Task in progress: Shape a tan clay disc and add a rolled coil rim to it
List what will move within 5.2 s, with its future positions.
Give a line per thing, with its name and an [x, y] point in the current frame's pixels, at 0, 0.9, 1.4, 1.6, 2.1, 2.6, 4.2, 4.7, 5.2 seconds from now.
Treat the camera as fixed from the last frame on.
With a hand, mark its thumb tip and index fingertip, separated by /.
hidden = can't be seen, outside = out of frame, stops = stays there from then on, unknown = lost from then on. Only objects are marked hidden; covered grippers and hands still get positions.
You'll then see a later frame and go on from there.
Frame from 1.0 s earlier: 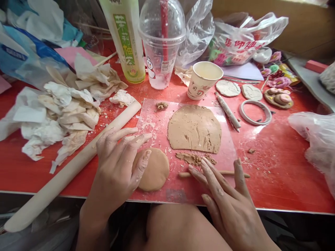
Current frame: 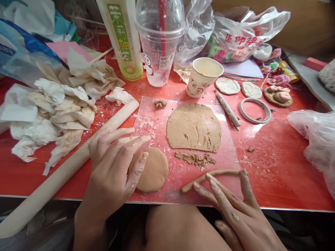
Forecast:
rolled tan clay coil: [215, 173] [214, 172] [218, 172] [217, 172] [217, 170] [218, 167] [213, 169] [214, 163] [214, 169]
left hand: [142, 156]/[149, 141] [178, 198]/[193, 188] [168, 185]/[185, 176] [171, 188]/[188, 180] [171, 190]/[187, 178] [171, 187]/[187, 174] unknown
right hand: [214, 218]/[213, 188] [237, 200]/[247, 173] [252, 213]/[270, 189] [243, 202]/[253, 174] [249, 201]/[257, 172] [251, 198]/[260, 168] [246, 194]/[255, 161] [246, 186]/[252, 154] [245, 194]/[254, 166]

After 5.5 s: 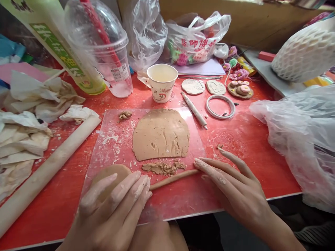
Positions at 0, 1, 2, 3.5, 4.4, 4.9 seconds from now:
rolled tan clay coil: [179, 176] [175, 182] [178, 182] [175, 177] [172, 178] [178, 180]
right hand: [210, 179]/[200, 163] [212, 187]/[205, 169] [218, 209]/[214, 177] [209, 236]/[213, 177] [202, 225]/[208, 171] [213, 236]/[217, 182]

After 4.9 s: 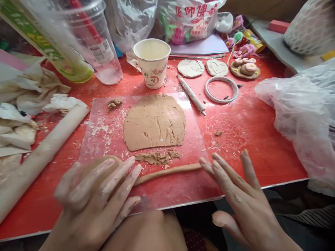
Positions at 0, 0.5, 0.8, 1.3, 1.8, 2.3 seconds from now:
rolled tan clay coil: [170, 171] [173, 177] [116, 163] [92, 161] [100, 160] [99, 160]
left hand: [128, 196]/[136, 175] [137, 191]/[139, 181] [80, 187]/[71, 175] [73, 184]/[61, 177] [82, 187]/[73, 174] [66, 208]/[74, 182]
right hand: [207, 226]/[211, 171] [210, 176]/[198, 168] [161, 164]/[150, 157] [123, 169]/[112, 160] [131, 178]/[118, 169] [146, 196]/[117, 182]

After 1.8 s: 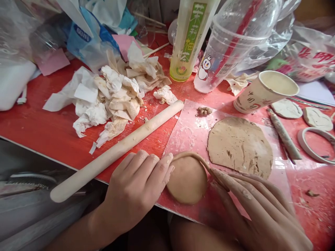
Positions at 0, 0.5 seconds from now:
left hand: [167, 169]/[170, 156] [159, 181]/[173, 163]
right hand: [221, 188]/[217, 174] [232, 214]/[220, 187]

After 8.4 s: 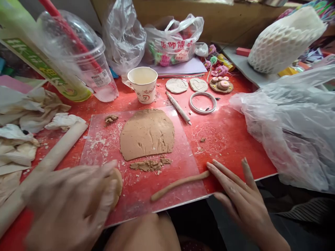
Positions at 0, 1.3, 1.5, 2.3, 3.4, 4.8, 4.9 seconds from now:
rolled tan clay coil: [182, 181] [97, 175] [98, 174] [97, 172] [99, 172] [134, 178] [139, 178]
left hand: [104, 186]/[106, 162] [77, 184]/[89, 177] [83, 178]/[91, 175] [58, 210]/[72, 210] [65, 203]/[65, 198] [128, 180]/[130, 176] [133, 181]/[135, 174]
right hand: [212, 193]/[213, 170] [115, 176]/[110, 170] [111, 177]/[111, 168] [136, 187]/[131, 176] [131, 187]/[129, 176] [146, 180]/[134, 175] [147, 181]/[135, 176]

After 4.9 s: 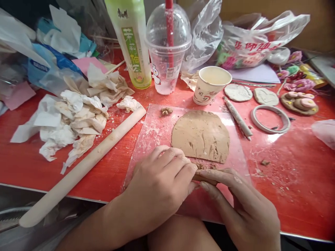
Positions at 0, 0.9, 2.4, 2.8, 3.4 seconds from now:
rolled tan clay coil: [198, 178] [199, 181] [226, 200] [234, 190] [223, 191]
left hand: [190, 178]/[191, 172] [192, 181]/[192, 178] [189, 191]/[192, 186] [195, 187]/[199, 179] [189, 195]/[202, 182]

